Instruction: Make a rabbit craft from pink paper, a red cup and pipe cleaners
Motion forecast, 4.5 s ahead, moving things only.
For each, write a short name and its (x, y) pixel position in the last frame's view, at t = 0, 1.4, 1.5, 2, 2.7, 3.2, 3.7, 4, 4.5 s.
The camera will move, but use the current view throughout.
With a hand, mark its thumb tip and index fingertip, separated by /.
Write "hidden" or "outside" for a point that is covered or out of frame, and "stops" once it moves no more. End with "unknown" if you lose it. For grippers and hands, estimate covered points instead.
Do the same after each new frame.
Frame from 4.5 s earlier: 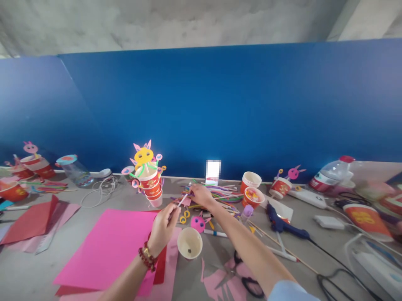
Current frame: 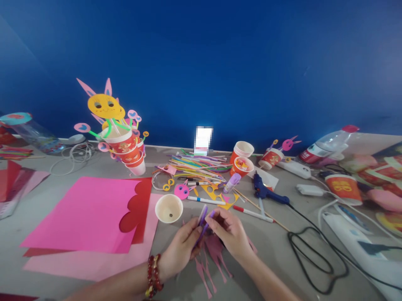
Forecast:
white plastic straw: (200, 224) (204, 225) (204, 226) (202, 237) (203, 245) (202, 245) (202, 245) stops
purple pipe cleaners: (203, 231) (207, 230) (206, 230) (209, 233) (208, 236) (207, 236) (206, 237) (207, 239) (207, 241)
left hand: (206, 226)/(208, 233) (206, 228)/(214, 226) (207, 228)/(212, 222) (207, 227)/(207, 242) (210, 233)/(217, 230) (208, 230)/(214, 235) (208, 231)/(213, 238) stops
right hand: (208, 217)/(210, 223) (210, 214)/(214, 223) (210, 214)/(213, 224) (214, 213)/(216, 222) (211, 214)/(215, 223) (207, 216)/(205, 218) (203, 222)/(199, 222) stops

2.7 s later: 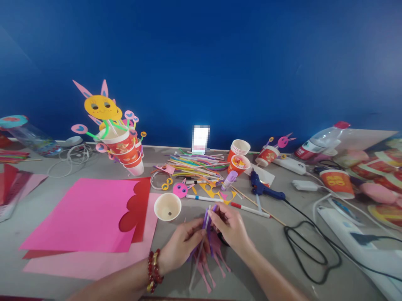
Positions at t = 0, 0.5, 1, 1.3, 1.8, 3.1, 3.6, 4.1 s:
left hand: (208, 229)/(216, 226) (206, 226)/(212, 231) (206, 227)/(211, 234) (207, 226)/(211, 235) (206, 226)/(213, 234) (208, 226)/(215, 232) (206, 225)/(208, 237) (206, 224)/(210, 236)
right hand: (209, 211)/(213, 219) (205, 213)/(203, 216) (201, 219)/(197, 219) (201, 216)/(197, 219) (202, 216)/(197, 219) (201, 219)/(195, 219) (203, 219)/(194, 218) (202, 218)/(198, 227)

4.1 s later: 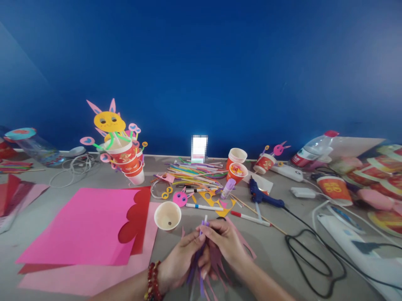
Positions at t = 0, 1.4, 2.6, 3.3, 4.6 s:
white plastic straw: (201, 249) (172, 233) (185, 223) (183, 222) (172, 229)
purple pipe cleaners: (201, 247) (174, 227) (184, 229) (182, 223) (171, 227)
left hand: (206, 233)/(210, 246) (180, 213)/(182, 223) (188, 222)/(191, 234) (184, 223)/(186, 237) (174, 215)/(179, 229)
right hand: (201, 226)/(198, 237) (209, 226)/(207, 233) (184, 214)/(191, 224) (184, 208)/(180, 199) (192, 204)/(191, 203)

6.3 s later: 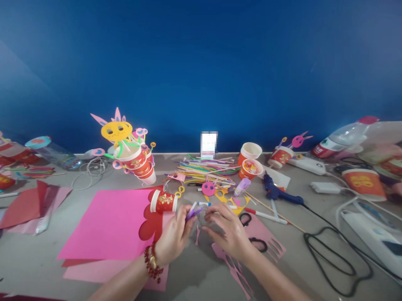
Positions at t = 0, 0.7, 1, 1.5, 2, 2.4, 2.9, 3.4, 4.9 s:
white plastic straw: (190, 214) (182, 214) (186, 216) (186, 228) (188, 230) (189, 233) (189, 235) (190, 237) (187, 222)
purple pipe cleaners: (192, 214) (185, 212) (188, 216) (186, 224) (186, 225) (186, 226) (186, 228) (187, 229) (189, 224)
clear tape roll: (203, 217) (203, 213) (202, 213) (200, 213) (202, 212) (201, 215) (201, 214) (202, 213) (205, 232)
left hand: (193, 218)/(196, 213) (190, 212)/(189, 216) (197, 217)/(194, 216) (195, 217)/(190, 220) (197, 219)/(191, 219) (197, 219)/(192, 219) (195, 222)/(192, 219) (195, 217)/(193, 219) (201, 229)/(205, 220)
right hand: (205, 226)/(206, 224) (207, 224)/(206, 221) (206, 226)/(207, 223) (204, 227)/(203, 225) (206, 226)/(205, 224) (205, 227)/(202, 225) (206, 226)/(201, 224) (205, 226)/(202, 225) (209, 239)/(210, 236)

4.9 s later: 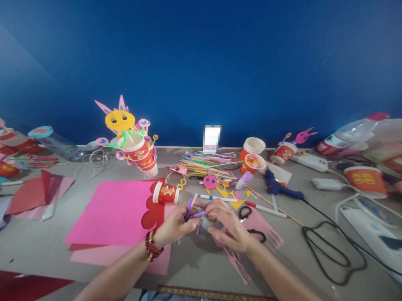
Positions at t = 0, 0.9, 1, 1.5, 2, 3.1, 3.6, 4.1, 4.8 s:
white plastic straw: (189, 212) (191, 217) (192, 217) (192, 217) (192, 218) (195, 222) (196, 225) stops
purple pipe cleaners: (191, 214) (193, 218) (193, 219) (192, 217) (192, 218) (195, 220) (195, 222) stops
clear tape roll: (207, 222) (209, 223) (209, 223) (210, 224) (210, 223) (210, 225) (209, 230) (211, 226) (213, 222)
left hand: (202, 219)/(207, 211) (205, 224)/(204, 216) (205, 225)/(204, 217) (206, 228)/(203, 218) (204, 225)/(202, 218) (208, 229)/(203, 220) (205, 225)/(201, 222) (206, 223)/(203, 220) (207, 223)/(204, 221)
right hand: (210, 228)/(211, 226) (214, 227)/(212, 224) (214, 227)/(211, 224) (214, 229)/(212, 226) (215, 227)/(212, 226) (217, 225)/(211, 228) (215, 230)/(210, 232) (216, 223)/(212, 227) (219, 214)/(215, 223)

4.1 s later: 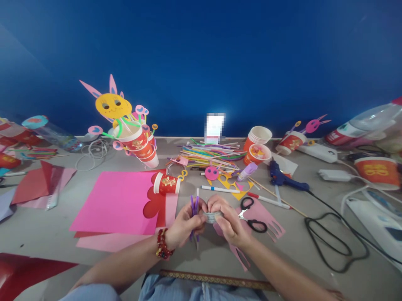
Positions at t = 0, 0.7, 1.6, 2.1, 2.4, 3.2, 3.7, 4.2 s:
white plastic straw: (197, 216) (195, 217) (196, 217) (195, 217) (196, 217) (197, 217) (195, 215) (192, 205)
purple pipe cleaners: (195, 215) (193, 214) (194, 214) (194, 214) (194, 213) (195, 214) (193, 211) (192, 207)
clear tape roll: (212, 217) (215, 213) (213, 215) (212, 218) (213, 217) (213, 218) (214, 212) (213, 208)
left hand: (208, 215)/(204, 212) (208, 214)/(205, 212) (209, 215)/(206, 212) (210, 218)/(205, 214) (209, 217)/(206, 212) (211, 220)/(206, 213) (209, 215)/(204, 204) (203, 206)/(200, 210)
right hand: (217, 215)/(213, 219) (221, 206)/(216, 215) (221, 210)/(215, 217) (220, 215)/(214, 221) (222, 211)/(216, 218) (221, 215)/(214, 218) (220, 214)/(213, 213) (212, 215)/(211, 209)

